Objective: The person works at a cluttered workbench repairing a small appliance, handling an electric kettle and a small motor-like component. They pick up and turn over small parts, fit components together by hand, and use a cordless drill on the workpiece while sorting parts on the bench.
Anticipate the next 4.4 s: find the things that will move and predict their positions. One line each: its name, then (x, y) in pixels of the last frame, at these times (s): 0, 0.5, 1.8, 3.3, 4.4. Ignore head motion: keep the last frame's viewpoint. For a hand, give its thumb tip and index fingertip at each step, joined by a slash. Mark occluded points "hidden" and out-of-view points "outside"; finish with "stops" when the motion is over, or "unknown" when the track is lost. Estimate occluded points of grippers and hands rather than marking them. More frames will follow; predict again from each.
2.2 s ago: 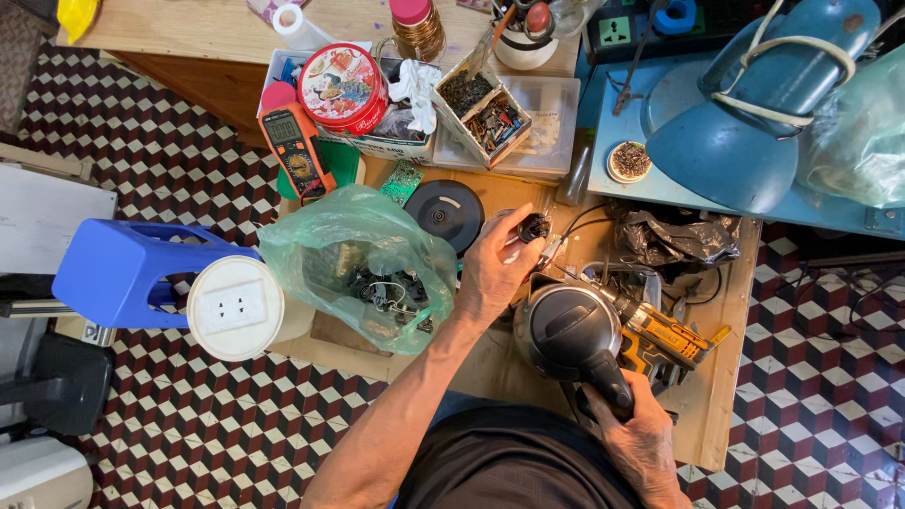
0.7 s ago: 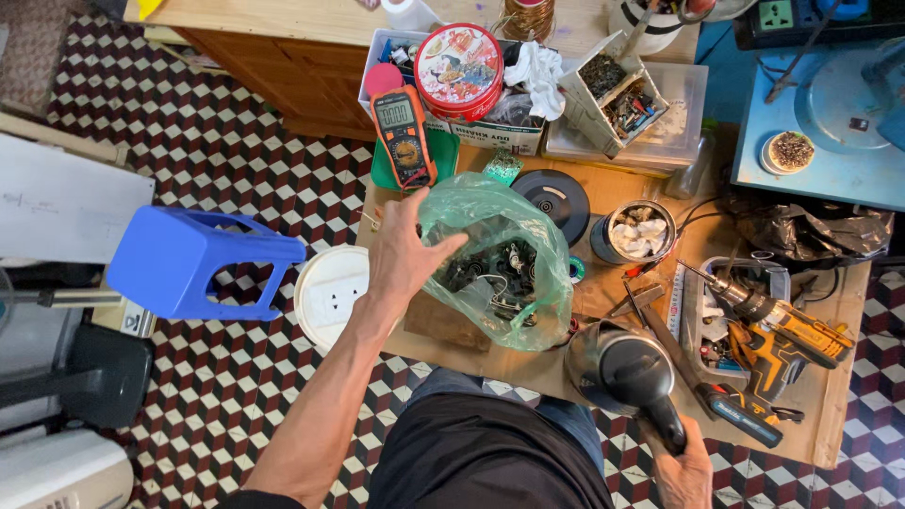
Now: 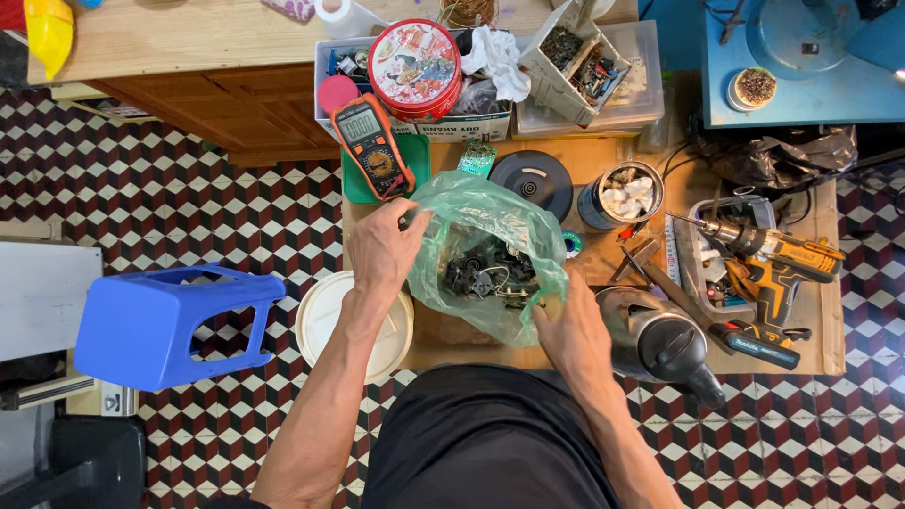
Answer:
green plastic bag of spare parts: (488, 260) (510, 242) (488, 250) (504, 233) (528, 261)
black plastic bag of spare parts: (781, 158) (781, 158) (781, 158) (781, 158) (798, 167)
small round black kettle connector: (406, 219) (519, 273) hidden hidden hidden
left hand: (426, 214)/(415, 207) (546, 268)/(541, 269) (498, 267)/(499, 255) (526, 240)/(516, 254) outside
right hand: (535, 311)/(568, 279) (574, 292)/(589, 255) (494, 275)/(510, 282) (646, 374)/(648, 340) outside

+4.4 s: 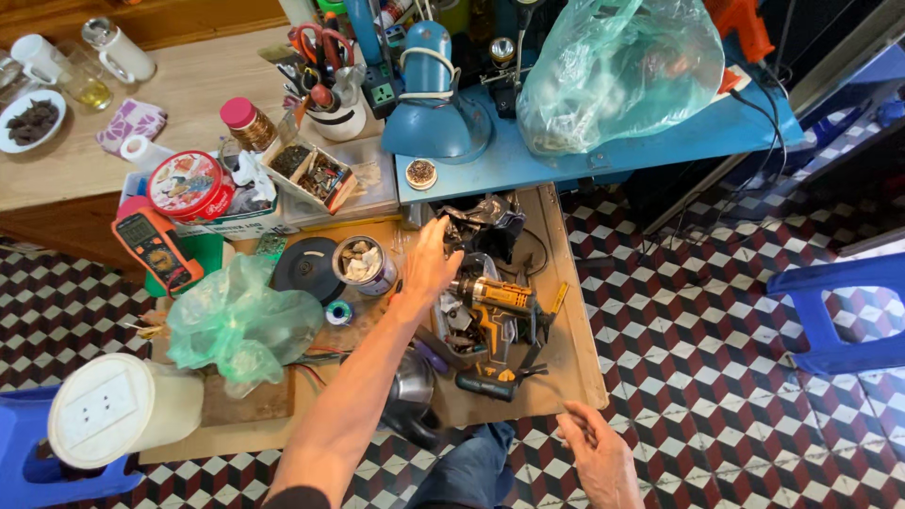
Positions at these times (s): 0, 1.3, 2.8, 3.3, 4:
black plastic bag of spare parts: (484, 226) (538, 248) (526, 243) (519, 231) (504, 198)
small round black kettle connector: hidden hidden hidden (519, 234) (532, 204)
left hand: (471, 237)/(450, 191) (543, 227)/(541, 229) (556, 267)/(546, 269) (550, 269)/(535, 272) (545, 212)/(515, 198)
right hand: (563, 417)/(564, 405) (524, 203)/(522, 202) (537, 226)/(527, 225) (505, 239)/(507, 225) (552, 194)/(523, 206)

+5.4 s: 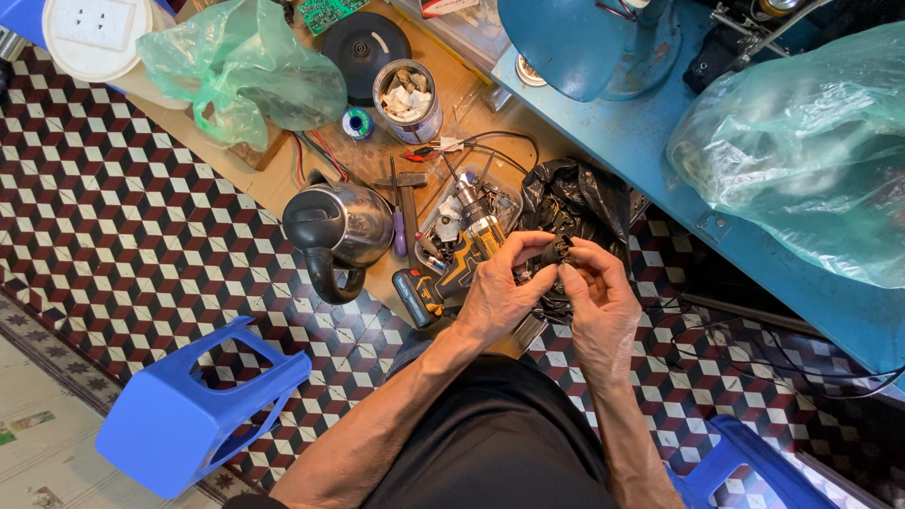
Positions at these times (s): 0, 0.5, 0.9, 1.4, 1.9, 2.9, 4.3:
small round black kettle connector: hidden (523, 271) (519, 291) (518, 292) (517, 293) (506, 284) hidden
small round black kettle connector: (557, 250) (566, 248) (562, 251) (556, 252) (555, 252) (518, 244) (509, 279)
left hand: (553, 269)/(548, 238) (551, 270)/(553, 237) (532, 258)/(554, 243) (536, 257)/(546, 251) (540, 261)/(545, 253) (509, 252)/(511, 238) (503, 289)/(505, 281)
right hand: (565, 271)/(572, 250) (557, 270)/(586, 243) (560, 274)/(586, 244) (557, 276)/(579, 245) (561, 276)/(581, 244) (587, 251)/(589, 233) (585, 198)/(580, 184)

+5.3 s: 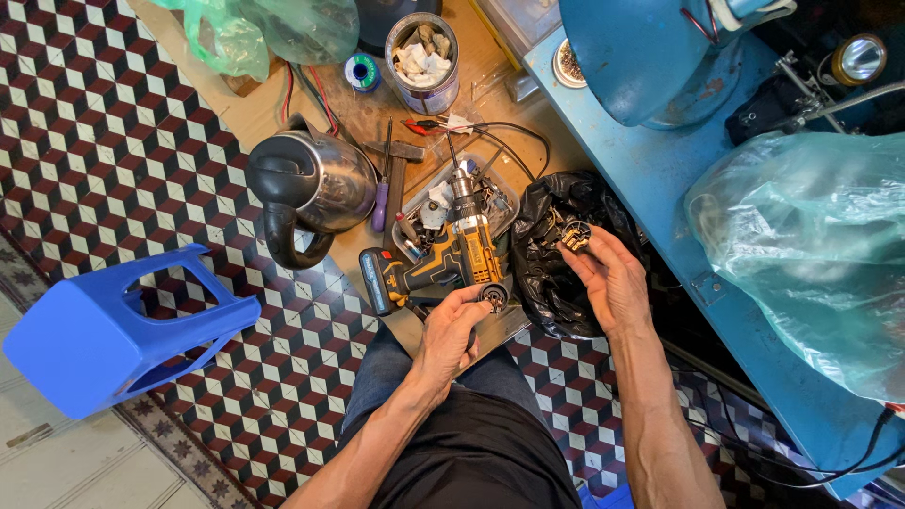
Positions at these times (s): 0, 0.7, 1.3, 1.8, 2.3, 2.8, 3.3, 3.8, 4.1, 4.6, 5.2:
steel electric kettle with black lid and handle: (311, 184) (311, 184) (311, 184) (311, 184) (311, 184) (311, 184) (311, 184) (311, 184) (311, 184) (315, 185) (317, 203)
small round black kettle connector: hidden hidden hidden hidden hidden hidden (381, 313) (195, 276) (54, 222) (84, 145) (218, 62)
small round black kettle connector: (493, 297) (515, 293) (532, 277) (557, 276) (558, 278) hidden hidden hidden hidden hidden hidden
small round black kettle connector: (574, 235) (578, 265) (585, 280) (606, 306) (598, 314) (587, 308) (426, 279) (221, 241) (71, 177) (108, 106) (267, 43)
left hand: (486, 304)/(489, 291) (504, 299)/(509, 287) (525, 282)/(527, 271) (545, 278)/(557, 269) (545, 277)/(555, 268) (554, 253)/(550, 233) (382, 259)/(417, 283) (194, 221)/(232, 235) (24, 152)/(98, 173) (59, 75)/(143, 104) (237, 19)/(295, 33)
right hand: (593, 240)/(584, 226) (569, 281)/(601, 251) (570, 288)/(611, 254) (587, 309)/(638, 277) (575, 318)/(633, 287) (566, 310)/(617, 283) (408, 297)/(429, 255) (196, 271)/(230, 215) (224, 259)/(275, 226) (261, 232)/(347, 208) (276, 246)/(354, 229)

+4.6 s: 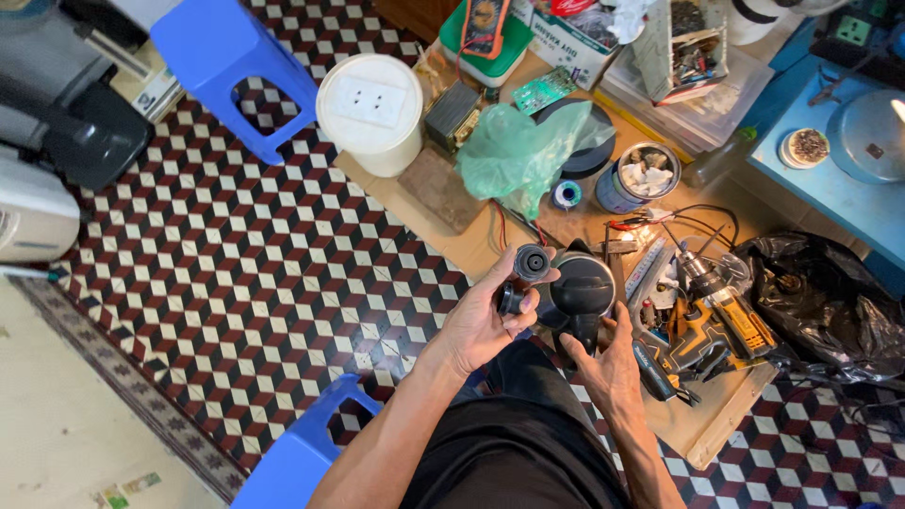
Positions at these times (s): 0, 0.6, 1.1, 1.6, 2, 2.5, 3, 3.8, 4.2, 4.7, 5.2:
steel electric kettle with black lid and handle: (577, 291) (571, 306) (568, 316) (565, 323) (565, 323) (564, 324) (577, 322) (655, 312) (651, 321) (651, 328) (574, 310)
small round black kettle connector: (512, 297) (593, 213) (586, 151) (556, 146) (517, 133) (521, 136) (529, 144) (596, 196) (588, 200) (582, 206) (559, 177)
small round black kettle connector: (532, 263) (629, 192) (607, 148) (572, 142) (538, 130) (553, 121) (560, 130) (641, 208) (621, 218) (615, 224) (595, 176)
left hand: (504, 249)/(548, 256) (624, 181)/(632, 180) (607, 173)/(623, 118) (573, 161)/(589, 117) (549, 136)/(549, 127) (545, 101)/(558, 128) (550, 112)/(572, 135) (626, 218)/(653, 199) (607, 226)/(632, 213) (606, 223)/(620, 221) (585, 149)/(600, 181)
right hand: (564, 341)/(623, 304) (570, 351)/(619, 321) (561, 363)/(610, 345) (556, 368)/(608, 348) (553, 366)/(608, 347) (552, 365)/(604, 345) (582, 359)/(635, 353) (664, 398)/(650, 378) (670, 410)/(657, 386) (675, 420)/(661, 399) (556, 347)/(617, 337)

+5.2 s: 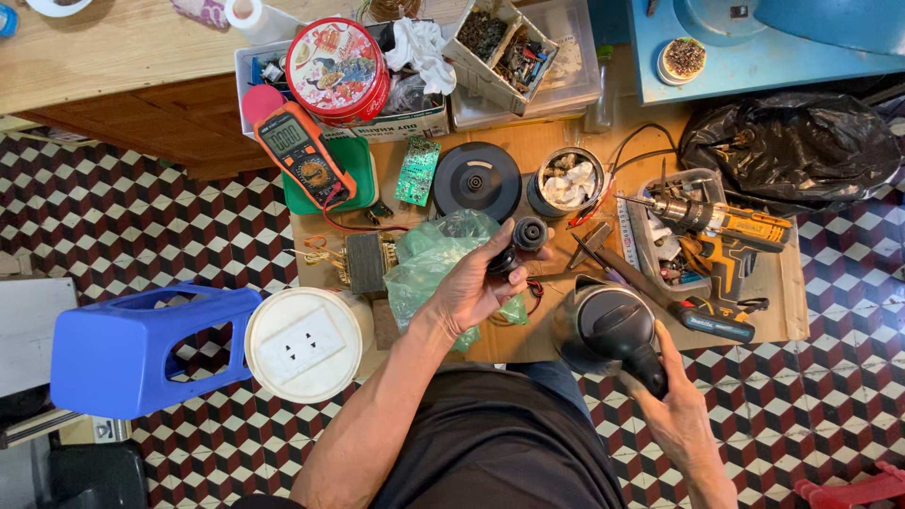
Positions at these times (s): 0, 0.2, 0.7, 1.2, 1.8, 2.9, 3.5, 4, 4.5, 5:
steel electric kettle with black lid and handle: (605, 328) (600, 320) (601, 322) (595, 323) (594, 325) (631, 317) stops
small round black kettle connector: (503, 262) (504, 265) (505, 267) (495, 271) (539, 255) (681, 194) (658, 180) (656, 193) (654, 196) (638, 191)
small round black kettle connector: (530, 235) (530, 238) (527, 245) (515, 250) (565, 236) (716, 178) (701, 169) (689, 181) (684, 188) (679, 193)
left hand: (503, 223)/(537, 231) (505, 227)/(538, 237) (506, 229)/(534, 239) (497, 231)/(521, 248) (540, 219)/(562, 239) (723, 189)/(702, 166) (683, 178)/(651, 151) (681, 199)/(654, 176) (676, 204)/(653, 184) (623, 175)/(635, 180)
right hand: (624, 377)/(660, 321) (634, 373)/(656, 313) (654, 361)/(651, 310) (652, 364)/(652, 315) (653, 370)/(649, 318) (743, 174)/(710, 166) (732, 159)/(702, 155) (719, 170)/(697, 169) (712, 173)/(690, 178) (704, 177)/(682, 181)

